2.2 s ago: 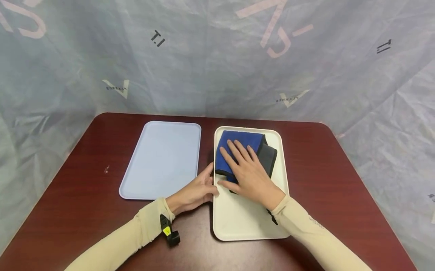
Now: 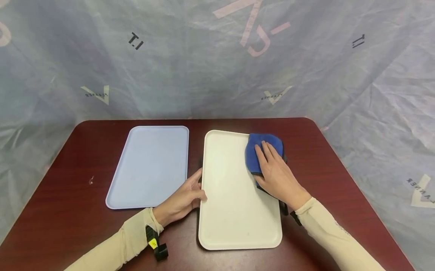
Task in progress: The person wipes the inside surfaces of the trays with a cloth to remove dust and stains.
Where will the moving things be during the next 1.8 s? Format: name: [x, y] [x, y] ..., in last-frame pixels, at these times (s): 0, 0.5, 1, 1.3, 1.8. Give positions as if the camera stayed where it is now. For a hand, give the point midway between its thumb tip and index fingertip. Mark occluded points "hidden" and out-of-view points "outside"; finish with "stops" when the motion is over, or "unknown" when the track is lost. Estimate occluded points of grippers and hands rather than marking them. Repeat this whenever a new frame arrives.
blue and gray cloth: [266, 166] [260, 163] [238, 161] [232, 158] [242, 160]
right hand: [256, 161] [248, 163] [225, 165] [215, 163] [225, 161]

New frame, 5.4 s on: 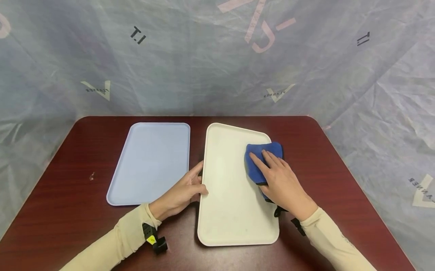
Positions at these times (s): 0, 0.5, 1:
blue and gray cloth: [265, 171] [263, 173] [239, 166]
right hand: [256, 169] [254, 172] [225, 167]

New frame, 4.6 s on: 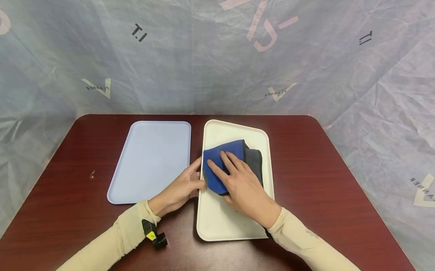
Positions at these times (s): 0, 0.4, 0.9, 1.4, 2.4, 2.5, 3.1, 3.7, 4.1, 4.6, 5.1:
blue and gray cloth: [232, 172] [250, 173] [264, 177] [264, 182] [233, 173] [233, 174] [242, 179] [265, 184] [265, 188] [250, 184] [233, 181]
right hand: [217, 177] [235, 174] [255, 173] [255, 178] [218, 176] [217, 178] [228, 182] [256, 179] [255, 184] [235, 182] [217, 183]

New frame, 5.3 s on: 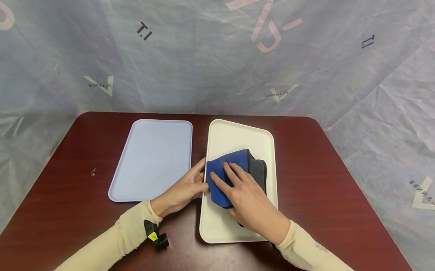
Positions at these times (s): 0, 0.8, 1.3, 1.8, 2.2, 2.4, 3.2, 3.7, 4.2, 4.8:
blue and gray cloth: [236, 184] [261, 189] [269, 191] [268, 194] [256, 188] [240, 185] [249, 187] [270, 191] [271, 197] [265, 197]
right hand: [220, 188] [245, 187] [261, 186] [256, 189] [241, 188] [226, 190] [234, 192] [262, 185] [265, 192] [256, 191]

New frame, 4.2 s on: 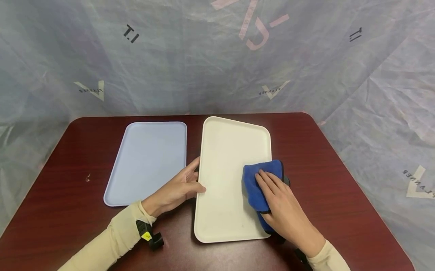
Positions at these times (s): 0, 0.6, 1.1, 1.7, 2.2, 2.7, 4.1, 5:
blue and gray cloth: [266, 194] [259, 194] [236, 190] [234, 194] [242, 192] [264, 193] [238, 196] [247, 203]
left hand: [207, 171] [210, 172] [209, 168] [205, 160] stops
right hand: [260, 189] [251, 189] [223, 188] [219, 206] [228, 198] [251, 189] [225, 199] [234, 201]

